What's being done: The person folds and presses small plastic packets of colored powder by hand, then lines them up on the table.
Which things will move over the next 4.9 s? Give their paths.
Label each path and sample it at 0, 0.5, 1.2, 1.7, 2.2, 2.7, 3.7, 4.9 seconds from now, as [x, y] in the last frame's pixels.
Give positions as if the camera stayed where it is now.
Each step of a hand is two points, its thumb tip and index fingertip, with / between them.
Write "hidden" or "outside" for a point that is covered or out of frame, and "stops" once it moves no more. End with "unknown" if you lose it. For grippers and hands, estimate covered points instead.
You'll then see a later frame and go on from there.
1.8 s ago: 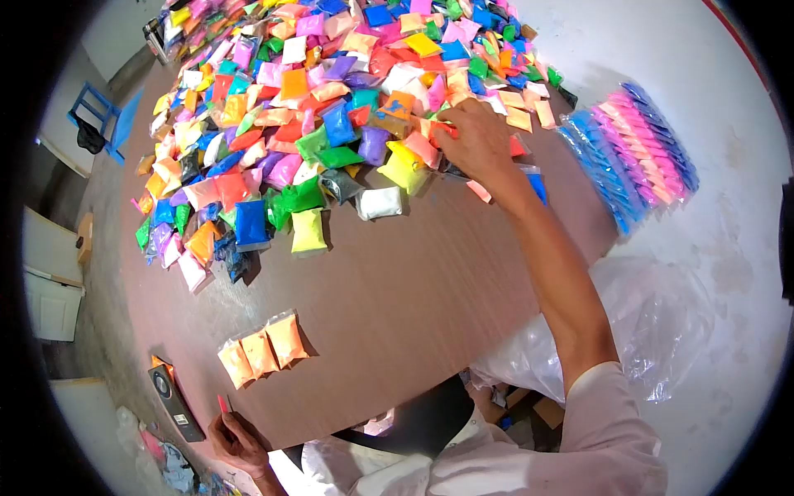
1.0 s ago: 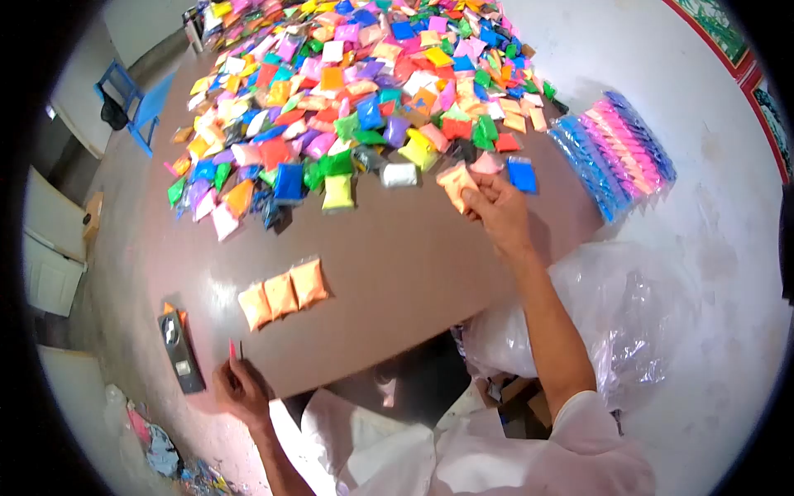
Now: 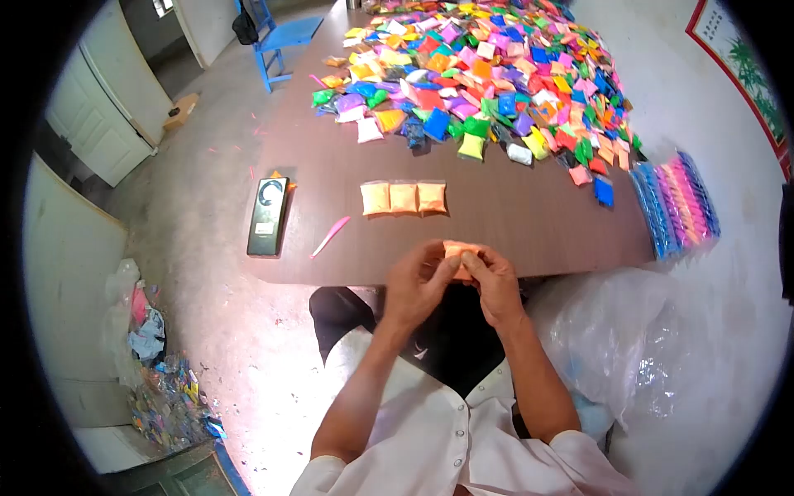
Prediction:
light orange packet: [460, 259] [461, 256] [461, 243] [466, 235] [463, 239] [462, 247] [454, 250] [462, 235]
left hand: [453, 257]/[447, 251] [458, 236]/[455, 244] [456, 234]/[450, 249] [461, 241]/[460, 244] [469, 250]/[463, 247] [465, 245]/[459, 245] [446, 235]/[446, 237] [454, 242]/[451, 241]
right hand: [466, 255]/[456, 250] [468, 236]/[464, 246] [468, 229]/[468, 235] [474, 230]/[472, 226] [472, 236]/[467, 230] [472, 238]/[467, 238] [463, 244]/[460, 243] [468, 239]/[465, 227]

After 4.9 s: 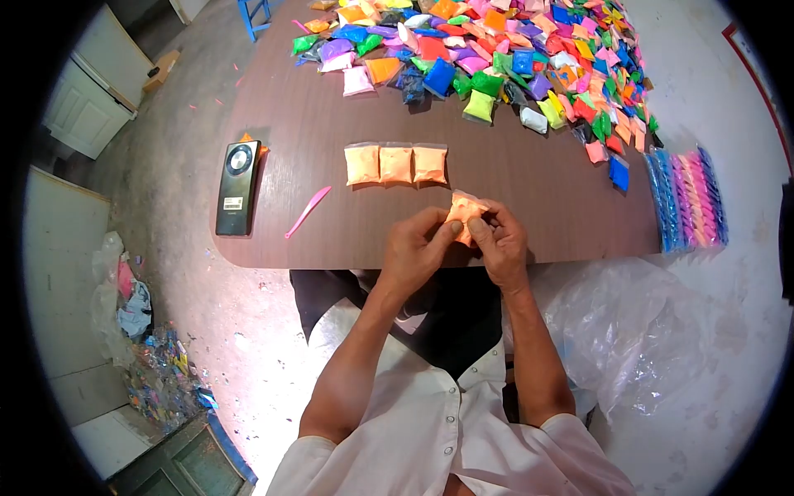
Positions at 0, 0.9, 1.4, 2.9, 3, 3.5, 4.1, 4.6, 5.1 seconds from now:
light orange packet: [465, 216] [465, 217] [459, 232] [468, 221] [476, 219] [475, 215] [470, 213] [470, 230] [462, 237]
left hand: [455, 225]/[451, 222] [461, 228]/[460, 218] [453, 220]/[455, 217] [462, 219]/[458, 225] [472, 223]/[467, 225] [476, 227]/[470, 225] [478, 233]/[475, 225] [471, 228]/[470, 221] [460, 224]/[457, 222]
right hand: [472, 222]/[470, 206] [475, 219]/[472, 207] [466, 220]/[462, 217] [484, 212]/[477, 219] [492, 210]/[484, 217] [483, 214]/[476, 215] [480, 216]/[471, 206] [485, 219]/[477, 217] [475, 222]/[472, 222]

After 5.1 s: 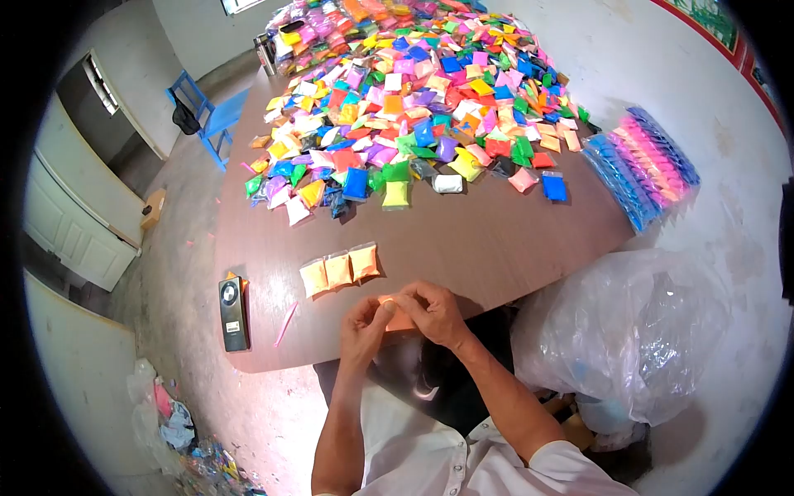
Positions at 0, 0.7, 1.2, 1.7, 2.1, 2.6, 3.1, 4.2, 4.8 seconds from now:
light orange packet: [397, 314] [396, 318] [390, 315] [391, 311] [392, 306] [391, 298] [391, 292] [392, 295] [396, 304]
left hand: [391, 304]/[392, 302] [379, 300]/[384, 306] [385, 302]/[390, 303] [373, 299]/[379, 302] [389, 303]/[391, 299] [389, 300]/[392, 292] [392, 304]/[393, 291] stops

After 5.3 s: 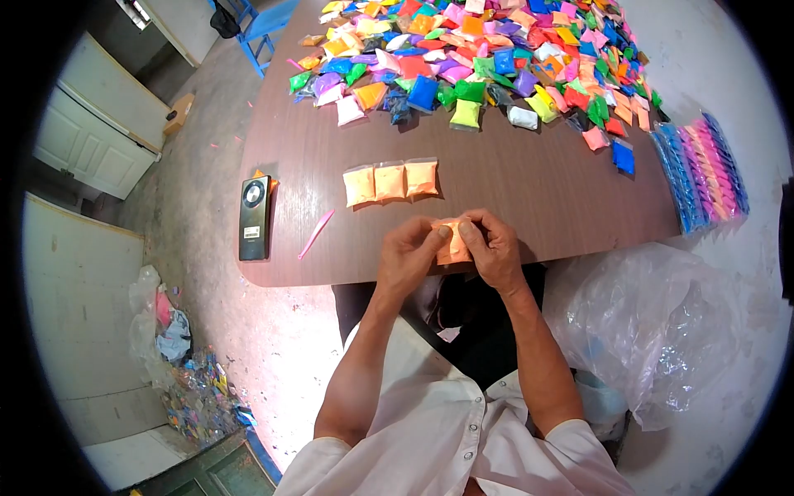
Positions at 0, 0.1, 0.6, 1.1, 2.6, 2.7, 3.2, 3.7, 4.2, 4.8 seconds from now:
light orange packet: [453, 241] [455, 241] [454, 239] [453, 236] [453, 235] [450, 234] [448, 220] [452, 228] [454, 230] [453, 241]

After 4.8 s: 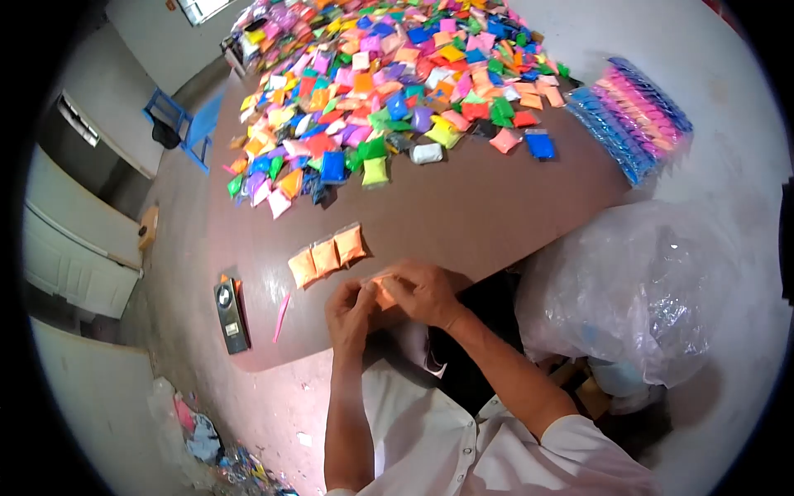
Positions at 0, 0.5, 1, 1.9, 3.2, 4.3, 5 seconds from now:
light orange packet: [386, 291] [383, 284] [386, 275] [384, 272] [385, 289] stops
left hand: [372, 284]/[373, 286] [389, 285]/[391, 273] [383, 285]/[382, 277] [383, 281]/[384, 273] [374, 280]/[377, 280] [369, 277]/[371, 277] [366, 278]/[371, 277]
right hand: [387, 281]/[385, 275] [392, 274]/[388, 267] [391, 273]/[387, 264] [390, 273]/[386, 258] [390, 280]/[387, 271] stops

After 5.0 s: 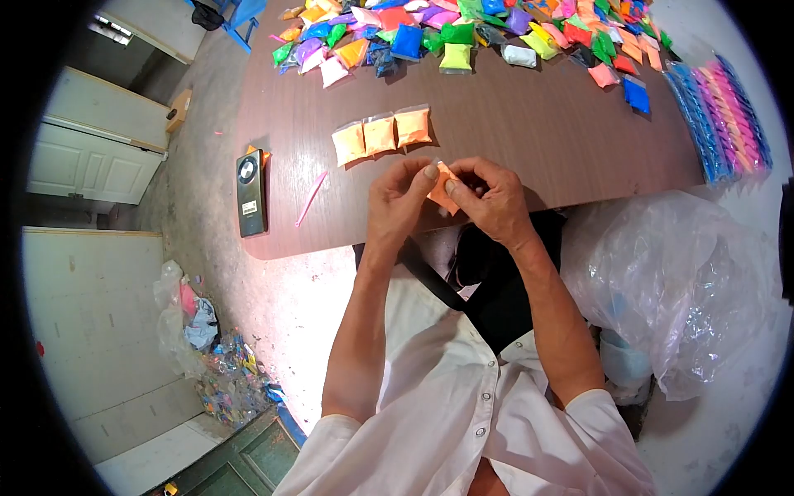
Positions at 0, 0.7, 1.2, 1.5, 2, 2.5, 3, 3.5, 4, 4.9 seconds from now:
light orange packet: [444, 187] [475, 195] [487, 200] [493, 204] [497, 212] [504, 211] [504, 213] [502, 213] [497, 218] [500, 222]
pink plastic knife tool: [311, 198] [311, 196] [360, 227] [381, 235] [484, 225] [495, 211] [492, 210] [487, 213] hidden hidden
left hand: [430, 168]/[434, 170] [330, 203]/[318, 190] [362, 244]/[355, 231] [374, 247]/[373, 239] [479, 228]/[478, 222] [488, 209]/[487, 206] [485, 205]/[480, 205] [478, 220]/[480, 213] [477, 222]/[489, 212] [476, 223]/[493, 213]
right hand: [451, 183]/[451, 171] [480, 198]/[490, 181] [493, 220]/[501, 193] [499, 222]/[512, 206] [502, 225]/[513, 213] [502, 222]/[514, 209] [499, 222]/[514, 208] [503, 223]/[510, 194] [502, 226]/[500, 191] [489, 229]/[492, 195]

